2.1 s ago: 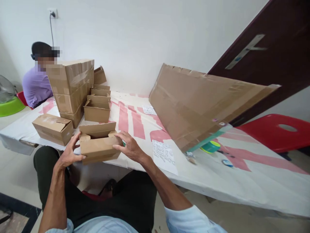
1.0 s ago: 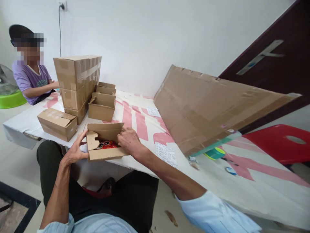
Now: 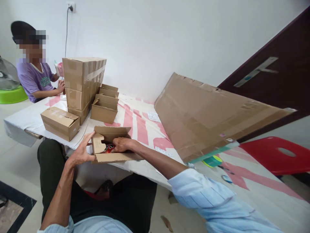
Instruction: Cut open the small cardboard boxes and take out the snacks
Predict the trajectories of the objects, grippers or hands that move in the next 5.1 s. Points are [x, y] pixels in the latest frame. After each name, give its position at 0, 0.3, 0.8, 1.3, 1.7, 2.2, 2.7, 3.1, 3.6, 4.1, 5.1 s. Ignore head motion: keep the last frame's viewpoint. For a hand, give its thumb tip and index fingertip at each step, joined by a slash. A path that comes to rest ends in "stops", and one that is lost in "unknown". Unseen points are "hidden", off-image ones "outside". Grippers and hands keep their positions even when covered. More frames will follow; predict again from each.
red snack packet: [109, 149] [112, 149] [113, 144] [131, 123] [122, 106] [113, 110] [110, 111] [124, 106] [214, 119] [168, 148] [150, 146]
left hand: [96, 157]/[96, 131] [97, 156]/[98, 131] [98, 154]/[97, 130] [98, 137]/[97, 117] [104, 113]/[102, 106] [103, 110]/[101, 109] [102, 111]/[99, 112] [109, 106]/[105, 102] [92, 141]/[85, 116] [103, 148]/[95, 124] [93, 152]/[93, 132]
right hand: [112, 154]/[115, 150] [115, 153]/[115, 149] [120, 139]/[122, 145] [133, 121]/[144, 128] [139, 107]/[125, 108] [115, 110]/[115, 113] [114, 110]/[113, 113] [125, 110]/[120, 108] [194, 127]/[194, 122] [158, 150]/[156, 148] [145, 151]/[145, 148]

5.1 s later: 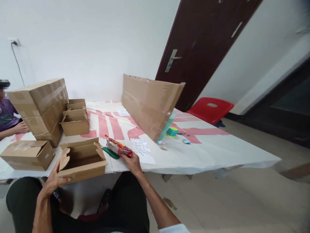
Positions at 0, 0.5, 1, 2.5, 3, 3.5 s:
small open cardboard box: [83, 161] [88, 166] [88, 164] [96, 160] [86, 162] [74, 146]
red snack packet: [118, 148] [93, 138] hidden [75, 137] [75, 137] hidden
left hand: [69, 176]/[68, 154] [73, 182]/[72, 156] [74, 179]/[71, 155] [78, 179]/[68, 153] [73, 177]/[67, 156] [76, 160]/[75, 162]
right hand: [121, 152]/[121, 149] [97, 142]/[99, 142] unknown

